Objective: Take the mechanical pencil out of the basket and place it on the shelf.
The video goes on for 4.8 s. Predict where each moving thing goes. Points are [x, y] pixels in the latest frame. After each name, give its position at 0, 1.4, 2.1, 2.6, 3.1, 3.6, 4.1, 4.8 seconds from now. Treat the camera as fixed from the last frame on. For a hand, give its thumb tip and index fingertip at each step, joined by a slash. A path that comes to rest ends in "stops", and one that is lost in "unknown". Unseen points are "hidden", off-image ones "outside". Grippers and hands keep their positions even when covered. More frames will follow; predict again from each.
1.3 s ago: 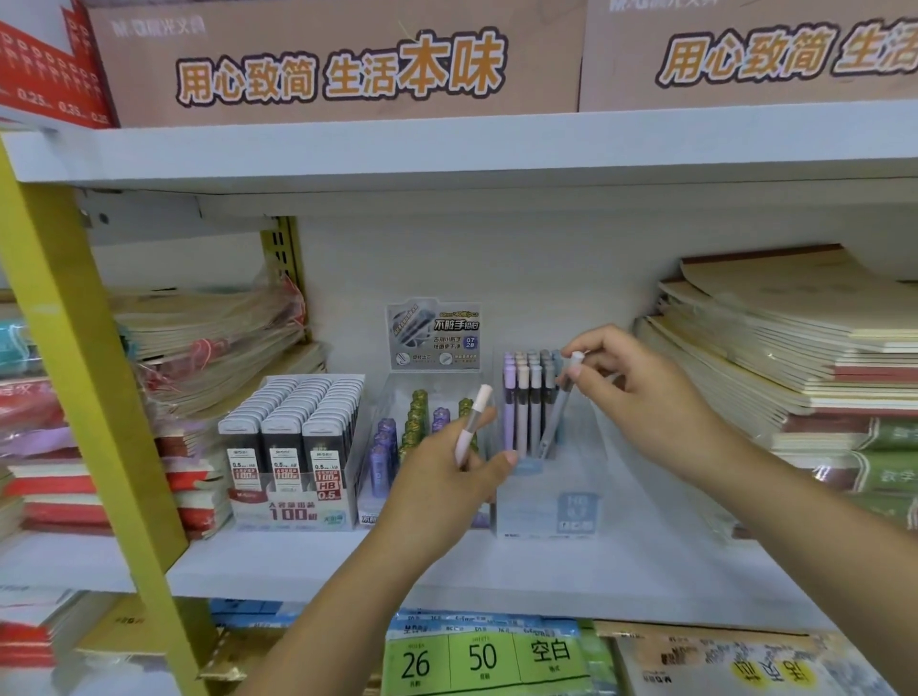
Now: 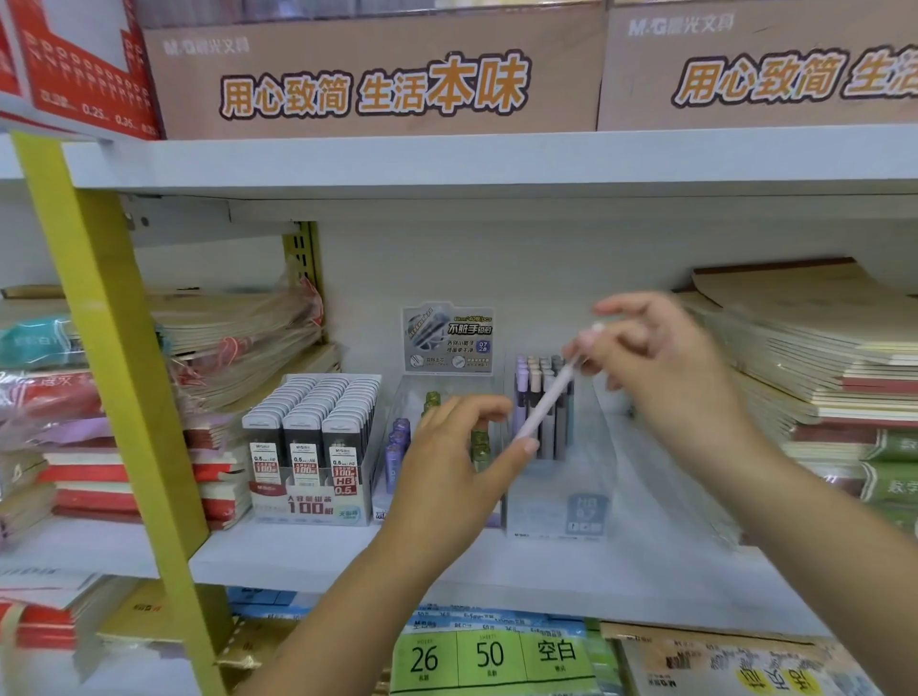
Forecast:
pale pink mechanical pencil: [554, 390] [547, 422] hidden hidden hidden hidden hidden hidden
bunch of pastel mechanical pencils: hidden hidden outside outside outside outside outside [476, 686]
left hand: [531, 440]/[521, 418] [499, 494]/[499, 445] outside outside outside outside outside outside/[536, 683]
right hand: [579, 331]/[589, 314] [572, 406]/[557, 373] outside outside outside outside outside [497, 636]/[484, 613]

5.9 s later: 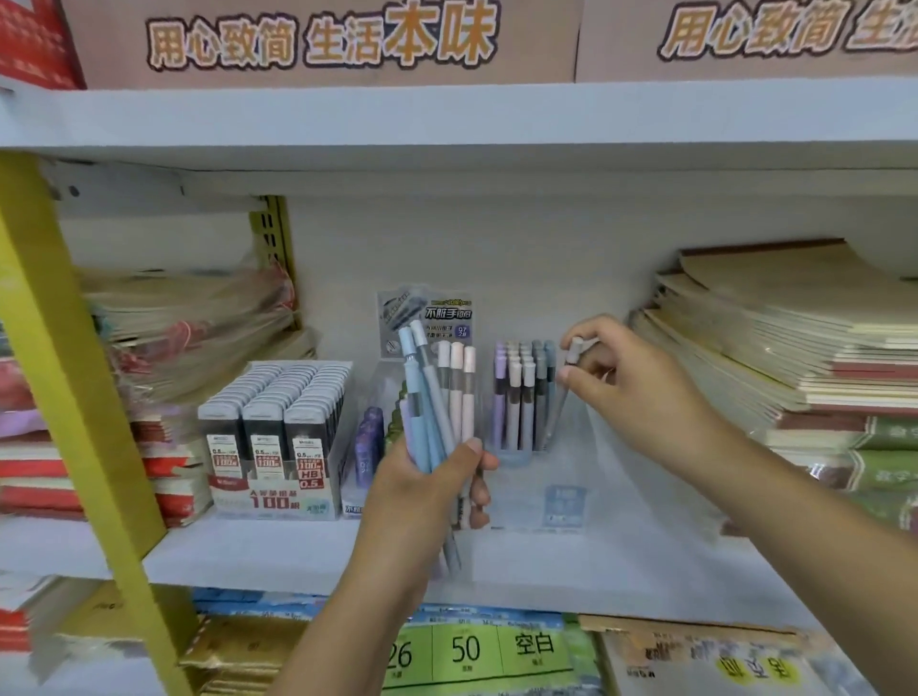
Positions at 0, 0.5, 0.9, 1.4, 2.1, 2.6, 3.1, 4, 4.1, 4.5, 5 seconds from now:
bunch of pastel mechanical pencils: [442, 431] [442, 433] [450, 436] [430, 437] [429, 443] [427, 445] [420, 452] [438, 459] [427, 458] [432, 447] [437, 454]
pale pink mechanical pencil: hidden hidden [493, 414] [549, 373] [517, 412] hidden hidden hidden hidden hidden hidden
pale pink mechanical pencil: hidden hidden hidden [453, 418] [454, 423] [509, 388] [520, 407] hidden hidden hidden hidden
gray mechanical pencil: hidden hidden hidden hidden hidden [453, 422] [443, 432] [503, 395] [555, 362] [550, 397] [537, 408]
left hand: [470, 438]/[469, 440] [471, 436]/[472, 439] [485, 443]/[487, 432] [462, 447]/[465, 439] [464, 447]/[468, 440] [472, 463]/[480, 447] [453, 456]/[466, 443] [486, 472]/[496, 454] [468, 459]/[483, 443] [464, 451]/[474, 424] [469, 454]/[478, 430]
right hand: [554, 370]/[561, 351] [544, 368]/[560, 352] [517, 363]/[514, 355] [554, 331]/[565, 310] [509, 394]/[519, 369] [533, 329]/[542, 324] [517, 376]/[531, 366] [528, 348]/[529, 326] [590, 303]/[594, 280] [558, 355]/[562, 337] [534, 374]/[540, 352]

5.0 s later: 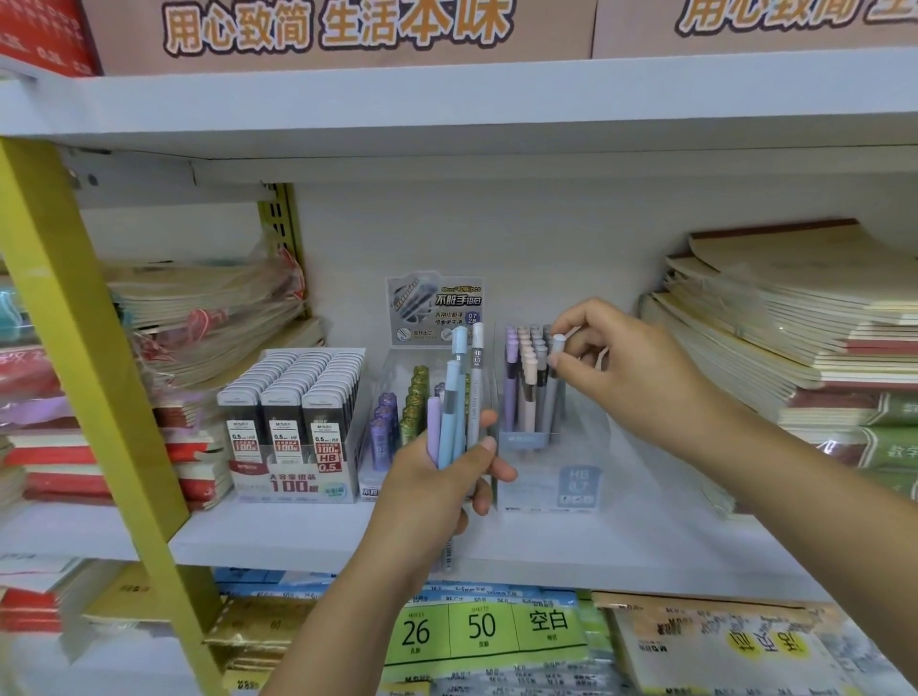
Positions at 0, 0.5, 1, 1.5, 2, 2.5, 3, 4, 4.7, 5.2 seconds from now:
bunch of pastel mechanical pencils: [453, 436] [480, 442] [461, 442] [456, 445] [469, 442] [457, 437] [465, 439] [494, 449] [453, 454] [460, 456]
gray mechanical pencil: [475, 409] [516, 405] [562, 381] [556, 391] hidden hidden hidden hidden hidden hidden
light blue mechanical pencil: hidden [491, 415] [481, 416] [478, 416] [498, 413] [605, 329] [573, 373] hidden hidden hidden
light blue mechanical pencil: hidden hidden hidden hidden [479, 411] [476, 401] [486, 401] [533, 402] [580, 381] [572, 390]
light blue mechanical pencil: hidden hidden hidden hidden hidden [456, 430] [465, 433] [497, 440] [459, 440] [470, 441]
left hand: [485, 437]/[493, 412] [524, 451]/[531, 426] [492, 427]/[501, 467] [477, 436]/[498, 428] [494, 435]/[515, 418] [484, 422]/[506, 402] [491, 427]/[508, 408] [531, 437]/[551, 425] [485, 442]/[502, 446] [496, 433]/[498, 453]
right hand: [548, 357]/[554, 335] [520, 350]/[519, 321] [561, 346]/[569, 321] [553, 363]/[562, 333] [544, 352]/[540, 333] [619, 276]/[619, 261] [573, 337]/[577, 328] [556, 348]/[553, 324] [581, 347]/[577, 333] [569, 359]/[572, 342]

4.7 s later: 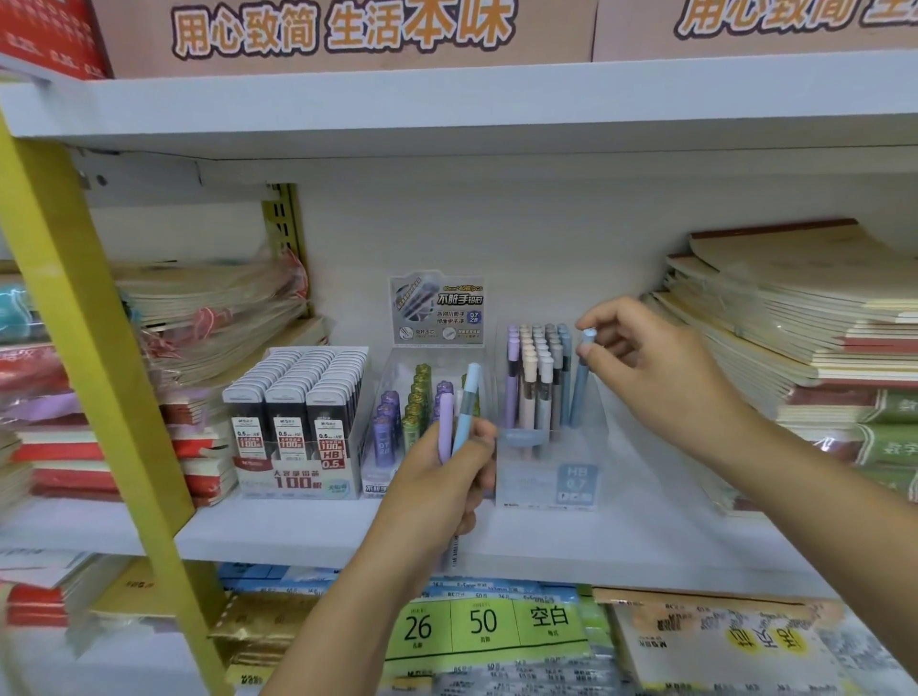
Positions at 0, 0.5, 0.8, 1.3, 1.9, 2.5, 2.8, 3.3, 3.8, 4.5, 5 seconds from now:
bunch of pastel mechanical pencils: [455, 451] [461, 452] [483, 454] [464, 468] [467, 471] [475, 464] [497, 465] hidden hidden hidden hidden
light blue mechanical pencil: [460, 436] [472, 438] [501, 431] [611, 339] [580, 385] hidden hidden hidden hidden hidden hidden
gray mechanical pencil: hidden hidden [484, 460] [468, 468] [477, 468] [485, 465] [533, 434] [612, 347] [571, 393] hidden hidden
purple mechanical pencil: hidden hidden hidden hidden hidden hidden hidden [480, 466] [468, 456] [482, 451] [526, 448]
left hand: [486, 439]/[503, 442] [498, 430]/[499, 450] [528, 429]/[525, 453] [489, 440]/[495, 447] [491, 424]/[511, 433] [508, 422]/[532, 421] [537, 431]/[570, 435] [504, 456]/[527, 441] [488, 432]/[511, 412] [497, 442]/[529, 432] [535, 460]/[564, 456]
right hand: [582, 345]/[577, 331] [570, 357]/[573, 341] [522, 383]/[522, 381] [634, 281]/[637, 278] [574, 352]/[588, 333] [567, 357]/[560, 349] [554, 364]/[550, 366] [631, 302]/[642, 284] [570, 365]/[575, 350] [555, 382]/[546, 359] [538, 415]/[529, 388]

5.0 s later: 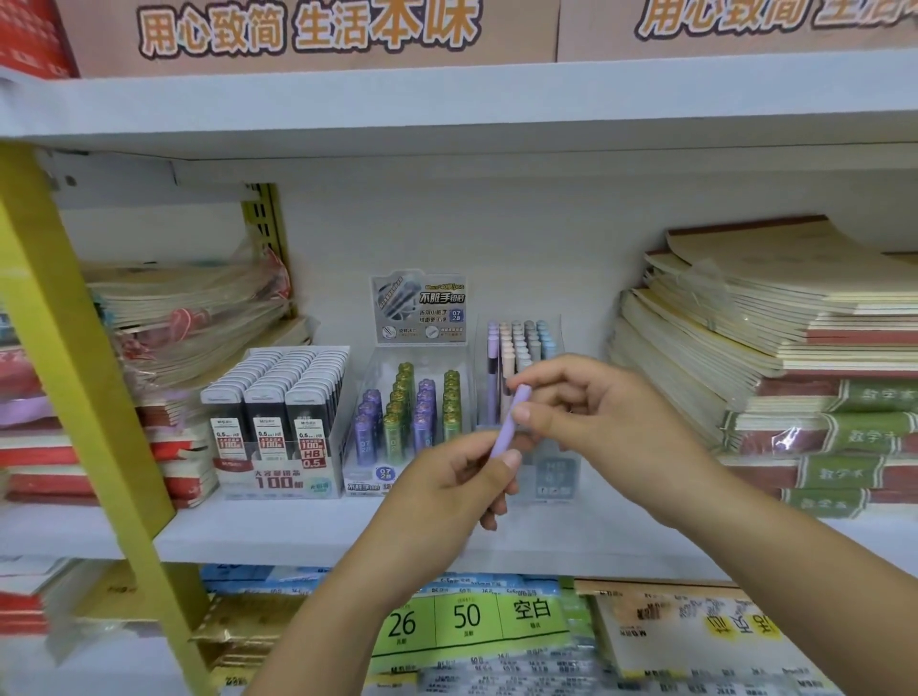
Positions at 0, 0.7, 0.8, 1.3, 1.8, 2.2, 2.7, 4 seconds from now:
purple mechanical pencil: [502, 442] [509, 462] [525, 403] [491, 377] [484, 387] [485, 387] [486, 385] hidden
left hand: [512, 454]/[539, 449] [486, 427]/[462, 375] [478, 425]/[459, 374] [483, 466]/[480, 410] [481, 466]/[476, 409] [481, 465]/[477, 409] [481, 462]/[477, 407] outside
right hand: [513, 409]/[504, 383] [489, 440]/[470, 390] [515, 378]/[498, 308] [490, 341]/[488, 323] [482, 350]/[482, 339] [485, 348]/[487, 341] [485, 339]/[484, 337] outside

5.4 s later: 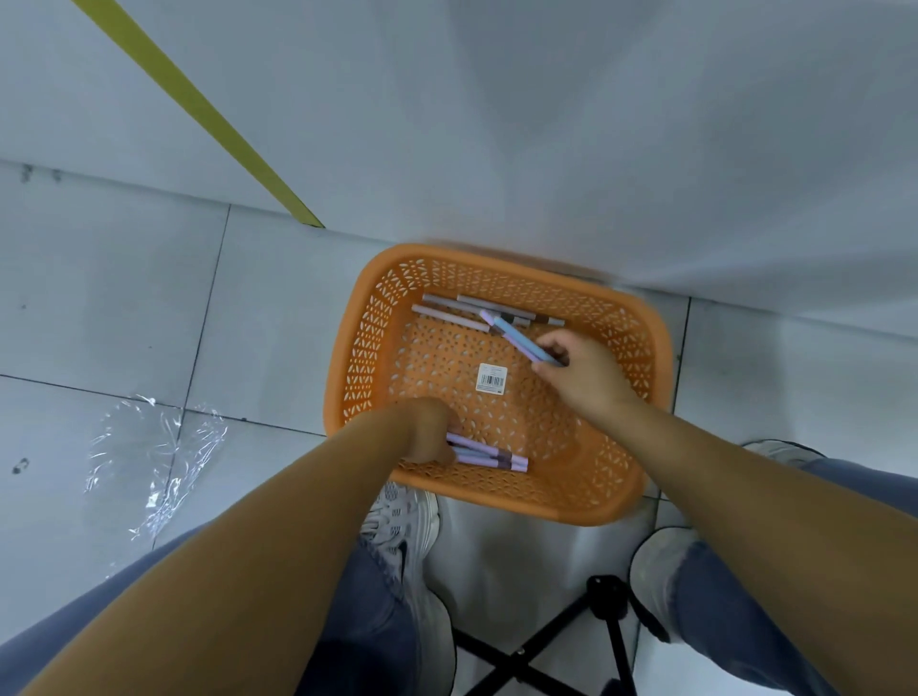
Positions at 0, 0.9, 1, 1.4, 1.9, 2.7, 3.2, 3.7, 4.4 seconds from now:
bunch of purple and blue mechanical pencils: [476, 453] [454, 412] [447, 399] [457, 375] [506, 384] [473, 351] [672, 348] hidden hidden
bunch of purple, blue and gray mechanical pencils: [522, 340] [494, 350] [496, 345] [543, 367] [553, 416] hidden hidden hidden hidden
purple mechanical pencil: hidden hidden hidden [555, 352] [547, 378] [565, 336] [781, 300] hidden hidden
left hand: [458, 451]/[455, 435] [438, 415]/[437, 426] [434, 403]/[435, 412] [470, 399]/[481, 404] [531, 380]/[544, 373] [496, 317]/[503, 324] [712, 237]/[749, 206] unknown
right hand: [534, 362]/[528, 349] [523, 358]/[525, 351] [518, 359]/[526, 357] [530, 378]/[525, 382] [520, 430]/[511, 441] [541, 388]/[527, 372] [778, 329]/[729, 338] unknown

